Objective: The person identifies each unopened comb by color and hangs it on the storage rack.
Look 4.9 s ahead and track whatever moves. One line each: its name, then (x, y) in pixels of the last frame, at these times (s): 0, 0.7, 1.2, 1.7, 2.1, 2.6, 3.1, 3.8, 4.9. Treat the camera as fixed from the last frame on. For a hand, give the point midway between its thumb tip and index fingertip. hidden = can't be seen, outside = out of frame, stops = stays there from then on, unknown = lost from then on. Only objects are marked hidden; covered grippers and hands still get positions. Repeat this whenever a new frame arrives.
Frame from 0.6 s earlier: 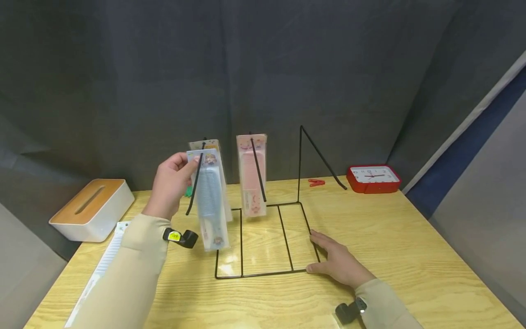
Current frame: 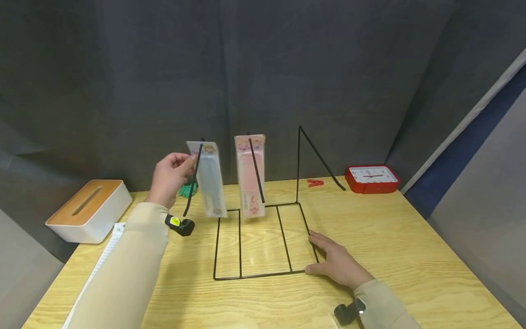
packaged blue comb: hidden (147, 255) (156, 256) (156, 265) (164, 267) (176, 262) (185, 257) (189, 259) (203, 186)
left hand: (204, 158) (163, 207) (174, 222) (170, 220) (177, 214) (182, 212) (192, 215) (193, 210) (204, 150)

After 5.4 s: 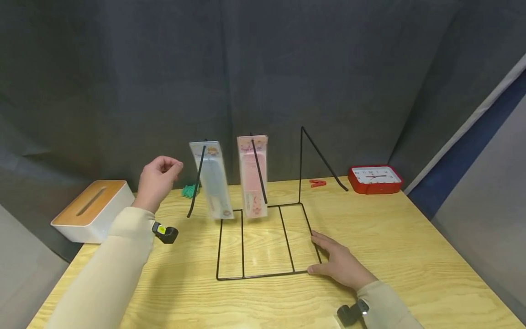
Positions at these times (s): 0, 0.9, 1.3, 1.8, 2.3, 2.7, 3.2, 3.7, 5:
packaged pale blue wide-tooth comb: (104, 266) (104, 266) (118, 257) (126, 272) (135, 272) (153, 276) (178, 282) (188, 271) (211, 192)
left hand: (191, 164) (133, 227) (137, 233) (142, 231) (170, 221) (173, 221) (190, 231) (195, 215) (208, 156)

